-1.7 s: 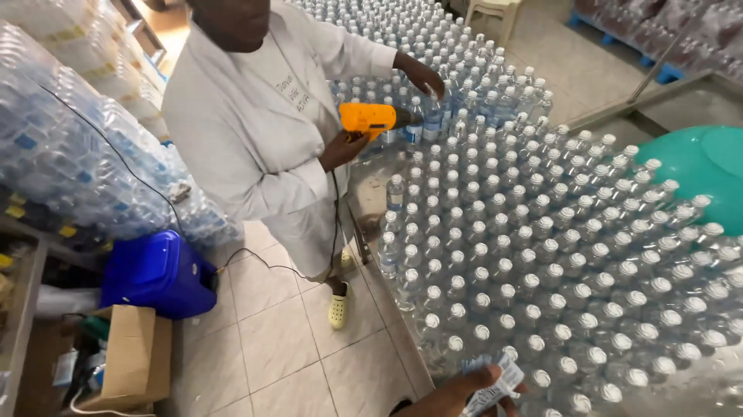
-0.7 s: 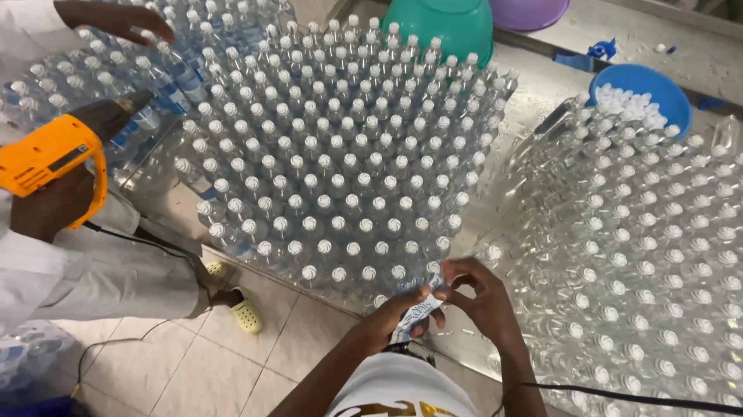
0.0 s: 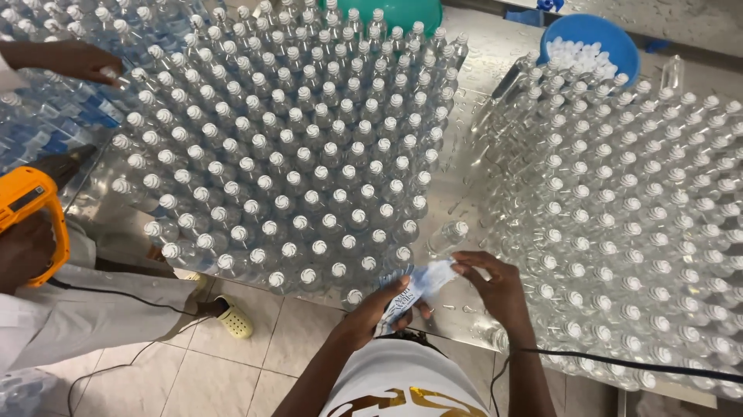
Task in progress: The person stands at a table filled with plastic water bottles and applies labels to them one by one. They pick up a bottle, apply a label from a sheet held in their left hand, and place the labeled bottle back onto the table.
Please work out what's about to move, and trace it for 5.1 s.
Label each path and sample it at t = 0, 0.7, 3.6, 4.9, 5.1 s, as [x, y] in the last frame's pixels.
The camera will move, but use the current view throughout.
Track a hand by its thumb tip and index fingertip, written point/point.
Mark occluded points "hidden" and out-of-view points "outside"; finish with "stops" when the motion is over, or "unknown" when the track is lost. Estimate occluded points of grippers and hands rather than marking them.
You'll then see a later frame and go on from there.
stack of blue and white labels: [398, 303] [379, 299] [350, 277] [424, 293] [418, 292]
clear water bottle with white cap: hidden hidden [522, 94] [462, 230] [462, 230]
blue and white sleeve label: [433, 276] [456, 233] [462, 94] stops
left hand: [404, 277]/[433, 286] [375, 276]/[408, 285] [339, 267]/[375, 265] [423, 269]/[448, 285] [422, 266]/[446, 276]
right hand: [458, 269]/[456, 258] [470, 248]/[475, 231] [517, 100]/[533, 91] [449, 273]/[452, 262] [466, 266]/[462, 255]

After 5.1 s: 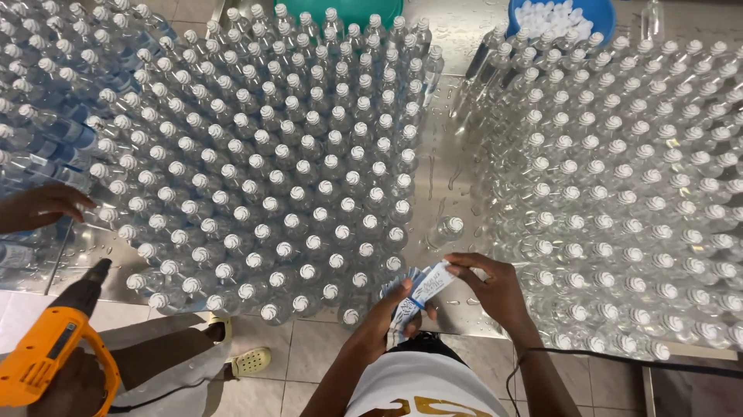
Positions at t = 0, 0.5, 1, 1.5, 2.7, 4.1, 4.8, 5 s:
stack of blue and white labels: [406, 306] [399, 294] [393, 295] [385, 295] [373, 279] [398, 301] [399, 291] [399, 291]
clear water bottle with white cap: [445, 232] [445, 232] [446, 229] [441, 218] [434, 90] stops
clear water bottle with white cap: hidden hidden hidden hidden [483, 89] [454, 223] stops
blue and white sleeve label: [431, 284] [453, 225] [446, 231] [434, 225] [429, 109] stops
blue and white sleeve label: hidden hidden hidden hidden hidden [425, 269] [459, 216] [455, 223]
left hand: [406, 281]/[434, 284] [396, 274]/[426, 280] [386, 273]/[417, 278] [376, 274]/[407, 277] [356, 263]/[394, 259] [395, 272]/[428, 282] stops
right hand: [453, 270]/[448, 259] [470, 225]/[469, 215] [441, 245]/[469, 216] [429, 234]/[448, 213] [487, 80]/[496, 70] [450, 259]/[448, 243] [454, 233]/[476, 213] [447, 237]/[474, 210]

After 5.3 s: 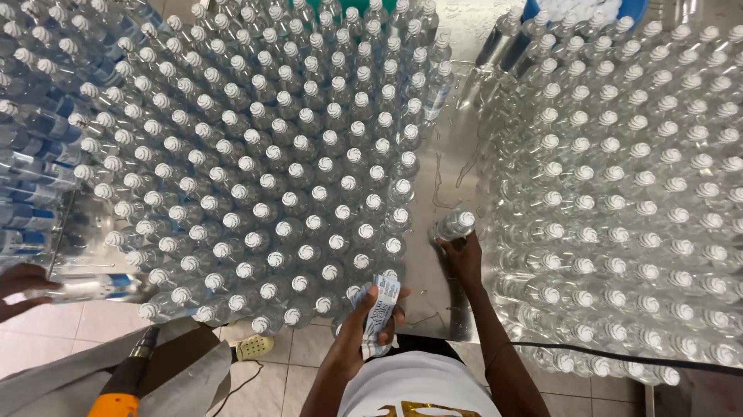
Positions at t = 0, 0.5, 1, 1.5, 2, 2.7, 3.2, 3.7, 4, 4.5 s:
stack of blue and white labels: [381, 310] [373, 297] [373, 274] [378, 280] [389, 313] [397, 340] [398, 325] [393, 318] [393, 315] [375, 319]
clear water bottle with white cap: [453, 227] [443, 150] [435, 115] stops
clear water bottle with white cap: hidden hidden hidden [499, 76] [448, 238] [447, 249] [447, 249] [447, 249] [445, 242] [440, 210]
blue and white sleeve label: [443, 232] [437, 159] [431, 125] stops
blue and white sleeve label: hidden hidden hidden hidden hidden [407, 332] [474, 252] [450, 249] [442, 245] [435, 218]
left hand: [372, 289]/[408, 292] [362, 270]/[398, 272] [360, 254]/[396, 253] [363, 262]/[400, 258] [379, 291]/[420, 297] [392, 316]/[430, 322] [392, 307]/[428, 308] [386, 298]/[421, 298] [386, 295]/[420, 296] [366, 301]/[400, 300]
right hand: [439, 240]/[457, 223] [432, 167]/[445, 149] [510, 50]/[518, 37] [498, 67]/[520, 50] [451, 237]/[462, 224] [426, 305]/[427, 286] [478, 238]/[484, 222] [464, 261]/[469, 234] [442, 257]/[465, 222] [429, 226]/[442, 207]

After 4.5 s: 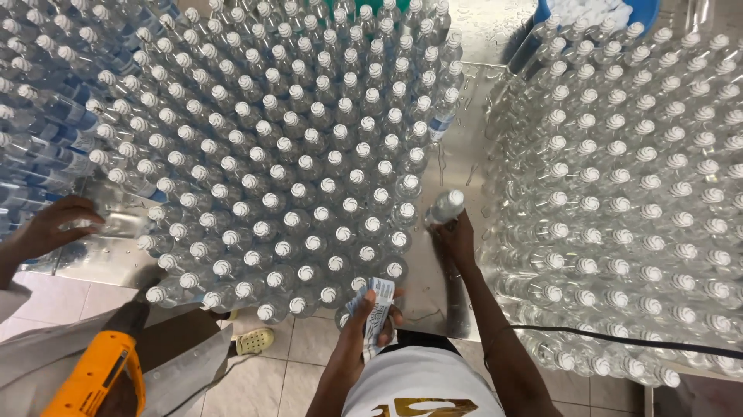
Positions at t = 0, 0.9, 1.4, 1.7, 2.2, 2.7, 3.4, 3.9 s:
stack of blue and white labels: [377, 310] [412, 366] [419, 378] [446, 407] outside [415, 409] [392, 395] [372, 396]
clear water bottle with white cap: [445, 208] [442, 145] stops
clear water bottle with white cap: hidden [523, 289] [453, 310] [452, 317] [452, 317] [452, 317] [449, 310] [444, 292]
blue and white sleeve label: [439, 215] [439, 157] stops
blue and white sleeve label: hidden hidden hidden hidden [494, 415] [466, 347] [446, 322] [438, 303]
left hand: [369, 293]/[403, 294] [411, 349]/[444, 355] [415, 358]/[451, 358] [448, 386]/[474, 382] [466, 405]/[490, 387] [409, 398]/[440, 379] [386, 380]/[415, 369] [366, 383]/[396, 368]
right hand: [433, 224]/[446, 205] [536, 291]/[552, 289] [455, 319]/[459, 306] [459, 369]/[452, 346] [487, 370]/[486, 358] [474, 317]/[464, 308] [440, 324]/[464, 289] [432, 304]/[447, 282]

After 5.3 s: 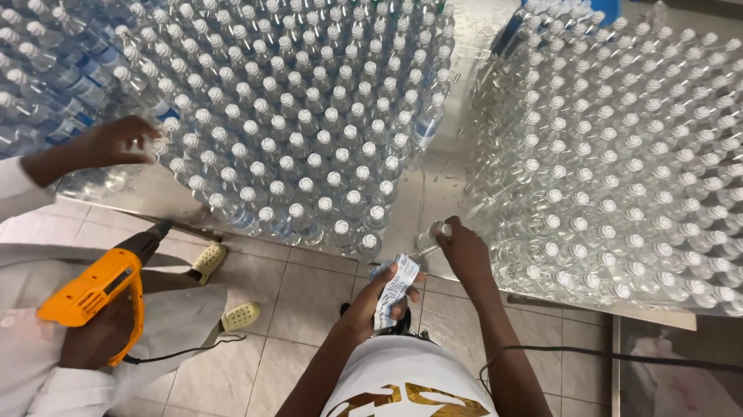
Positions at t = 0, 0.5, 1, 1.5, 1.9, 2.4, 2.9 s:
stack of blue and white labels: [395, 287] [403, 303] [400, 295] [392, 288] [382, 287] [369, 280] [372, 278]
clear water bottle with white cap: [433, 236] [436, 240] [436, 240] [436, 240] [430, 238] [428, 214] [422, 136]
blue and white sleeve label: hidden [416, 291] [446, 241] [440, 234] [425, 243] [421, 221] [419, 146]
left hand: [394, 264]/[422, 276] [407, 278]/[430, 290] [397, 270]/[426, 281] [389, 266]/[416, 277] [378, 262]/[404, 273] [366, 260]/[393, 268] [369, 257]/[395, 265]
right hand: [436, 232]/[447, 225] [423, 287]/[426, 267] [457, 232]/[458, 221] [442, 253]/[458, 223] [418, 250]/[443, 223] [411, 232]/[431, 217] [477, 174]/[496, 153]

